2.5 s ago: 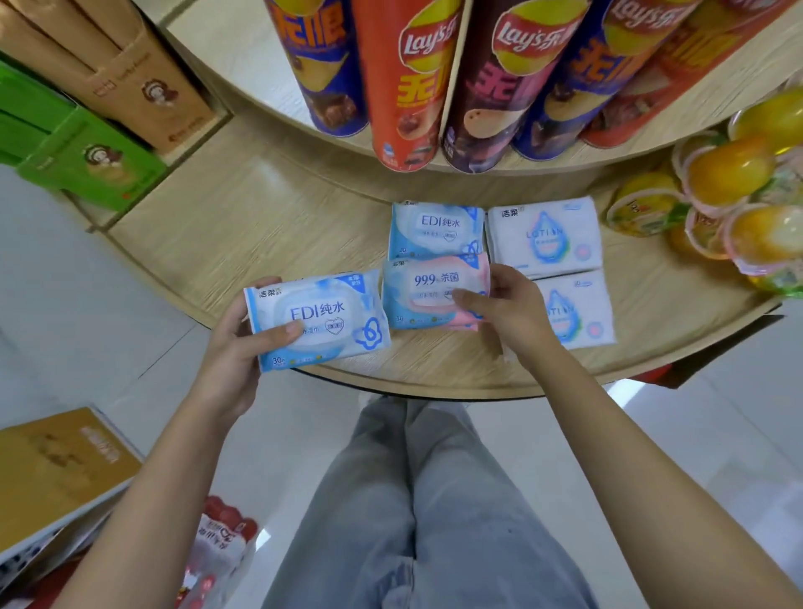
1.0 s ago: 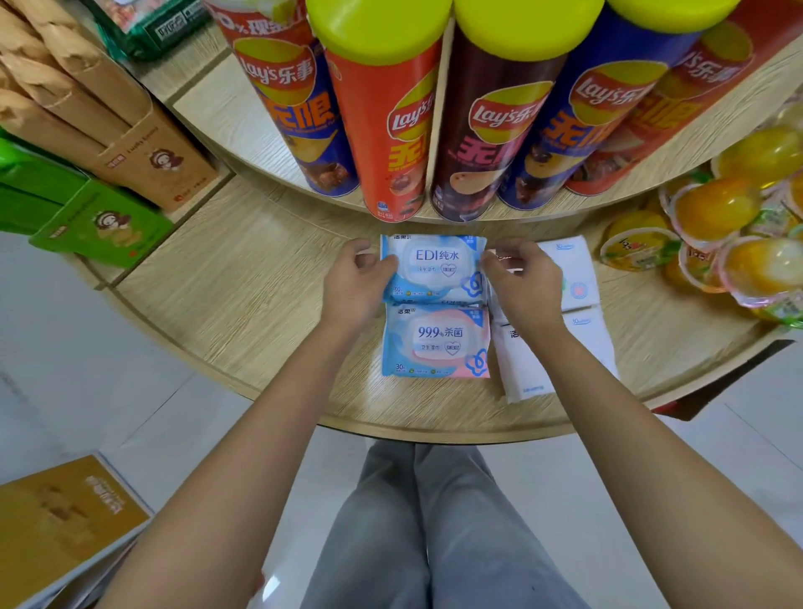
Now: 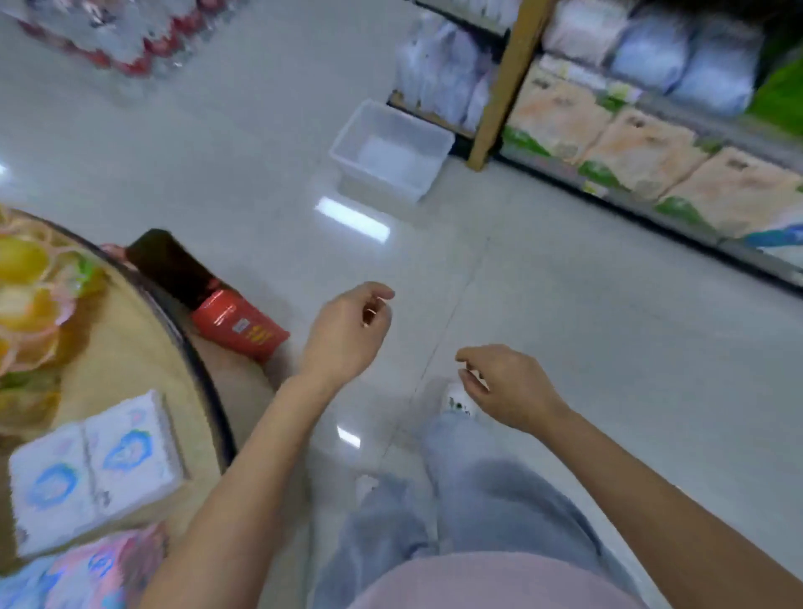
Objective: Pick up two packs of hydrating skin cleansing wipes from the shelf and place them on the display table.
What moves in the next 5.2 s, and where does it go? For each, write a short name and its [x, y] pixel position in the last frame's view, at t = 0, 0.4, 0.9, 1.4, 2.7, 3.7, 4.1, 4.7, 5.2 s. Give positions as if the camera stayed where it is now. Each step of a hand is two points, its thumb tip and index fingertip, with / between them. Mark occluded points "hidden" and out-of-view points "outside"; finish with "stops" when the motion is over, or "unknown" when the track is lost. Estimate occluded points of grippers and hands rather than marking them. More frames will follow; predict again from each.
green hydrating wipes pack: hidden hidden hidden outside outside outside outside outside [662, 296]
left hand: [385, 307]/[393, 296] [612, 247]/[620, 246] [737, 126]/[771, 114] outside outside outside outside outside [763, 456]/[738, 525]
right hand: [464, 370]/[459, 362] [695, 291]/[687, 276] outside outside outside outside outside outside [671, 304]/[620, 294]

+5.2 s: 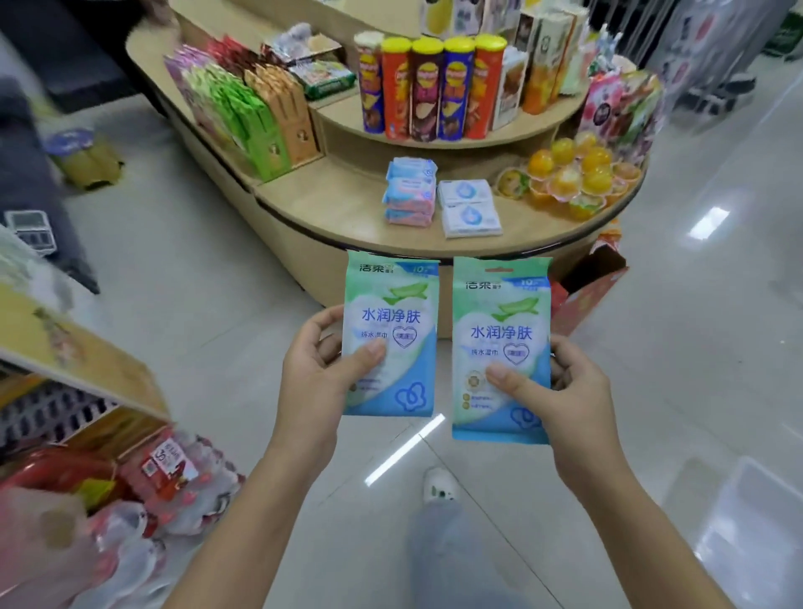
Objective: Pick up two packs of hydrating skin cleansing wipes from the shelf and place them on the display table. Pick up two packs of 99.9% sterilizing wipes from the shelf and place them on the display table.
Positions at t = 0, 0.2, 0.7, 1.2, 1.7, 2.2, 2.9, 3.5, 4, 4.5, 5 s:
green hydrating wipes pack: [390, 334] [375, 238] [308, 157] [337, 150] [341, 172] hidden hidden hidden hidden hidden hidden
green hydrating wipes pack: [501, 350] [459, 243] [369, 156] [362, 143] [355, 169] [362, 174] [364, 169] [362, 157] hidden hidden hidden
left hand: [382, 344]/[358, 313] [368, 252]/[347, 236] [306, 168]/[293, 161] [338, 163]/[333, 161] [342, 187]/[344, 179] [355, 188]/[358, 187] [351, 184]/[354, 183] [356, 201]/[362, 208] [420, 378]/[426, 389] [481, 567]/[480, 578] outside
right hand: [491, 375]/[508, 347] [453, 261]/[467, 245] [363, 169]/[376, 159] [363, 161]/[372, 158] [356, 187]/[362, 182] [365, 194]/[370, 190] [368, 195]/[379, 192] [372, 228]/[373, 234] [335, 448]/[342, 457] outside outside

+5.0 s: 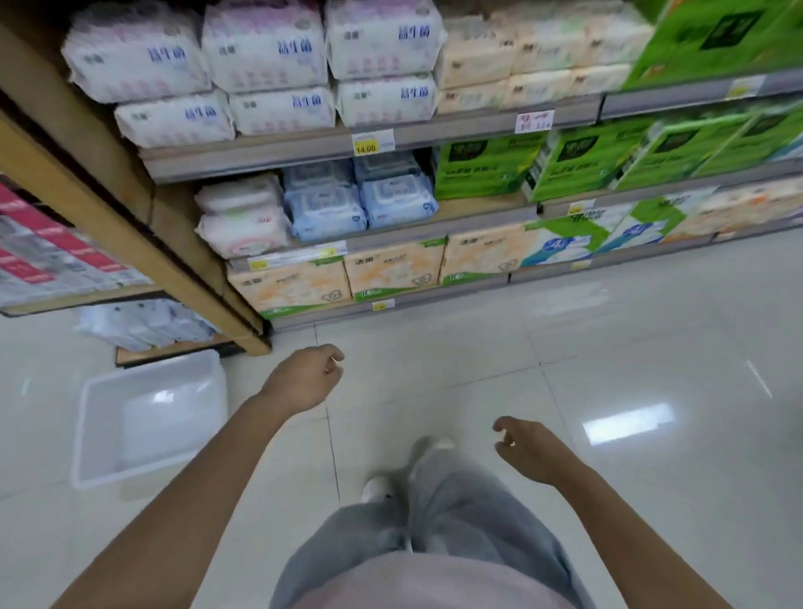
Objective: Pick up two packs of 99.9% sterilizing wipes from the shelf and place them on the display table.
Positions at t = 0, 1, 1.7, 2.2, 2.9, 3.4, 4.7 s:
left hand: [340, 364]/[342, 357] outside outside outside outside outside unknown
right hand: [498, 441]/[495, 426] outside outside outside outside outside unknown

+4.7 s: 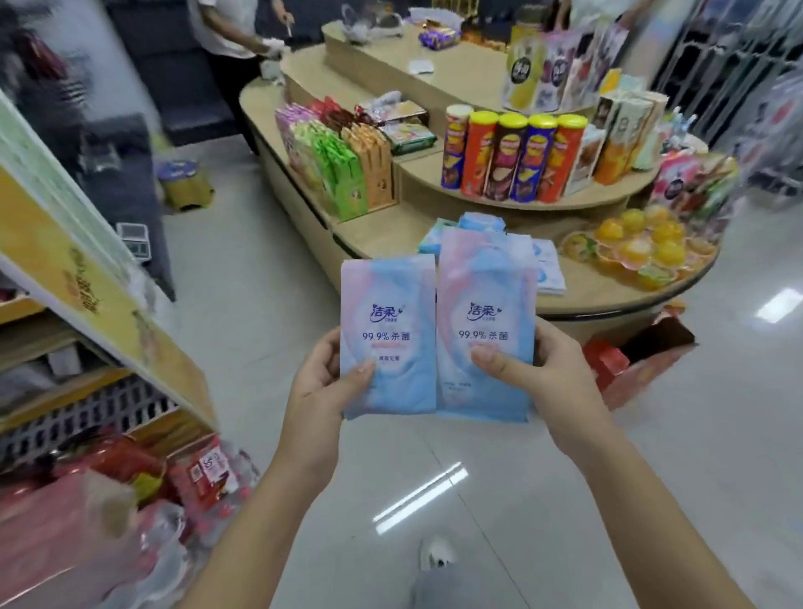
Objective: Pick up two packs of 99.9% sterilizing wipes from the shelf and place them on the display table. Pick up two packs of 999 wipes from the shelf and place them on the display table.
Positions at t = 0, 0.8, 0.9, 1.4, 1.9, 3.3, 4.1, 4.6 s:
pastel 99.9% sterilizing wipes pack: [388, 335] [339, 166] [348, 163] [391, 202] [399, 220] hidden hidden hidden
pastel 99.9% sterilizing wipes pack: [486, 325] [385, 171] [390, 169] [418, 193] [411, 224] [416, 230] [416, 230] hidden
left hand: [374, 354]/[372, 320] [336, 177]/[337, 172] [344, 176]/[345, 170] [387, 207]/[387, 200] [397, 222]/[401, 223] [400, 226]/[402, 229] [421, 305]/[425, 317] [472, 506]/[470, 516]
right hand: [471, 347]/[475, 317] [379, 178]/[388, 175] [384, 176]/[393, 176] [413, 196]/[418, 201] [408, 226]/[413, 232] [420, 231]/[422, 234] [368, 370]/[375, 377] [353, 591]/[363, 600]

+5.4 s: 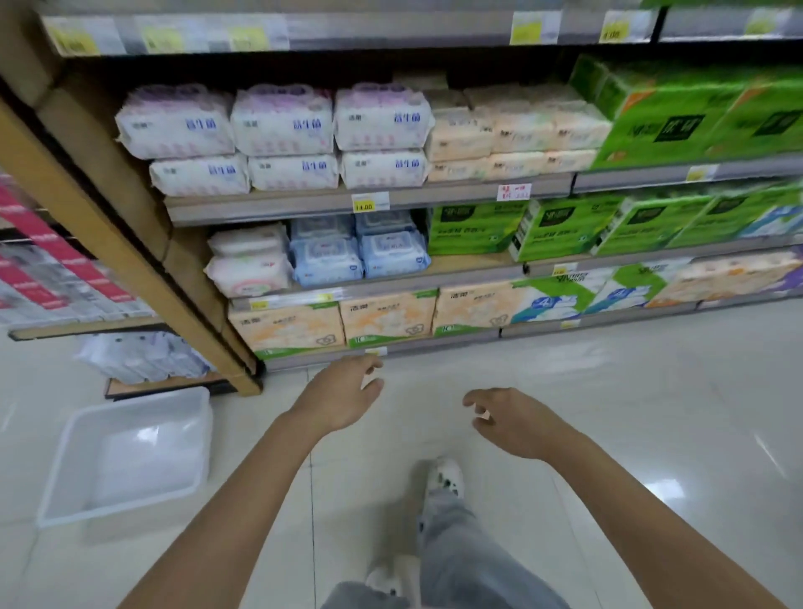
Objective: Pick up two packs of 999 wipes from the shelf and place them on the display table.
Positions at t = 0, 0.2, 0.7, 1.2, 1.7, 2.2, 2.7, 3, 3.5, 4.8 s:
tall pink-blue 999 wipes pack: hidden outside outside outside outside outside outside outside [227, 181] hidden
tall pink-blue 999 wipes pack: hidden outside outside outside outside outside outside outside [283, 96] hidden
left hand: [384, 368]/[385, 352] [405, 253]/[412, 240] outside outside outside outside outside outside [280, 175]/[176, 173] unknown
right hand: [473, 406]/[462, 391] [469, 287]/[457, 274] outside outside outside outside outside outside [317, 119]/[280, 83] unknown

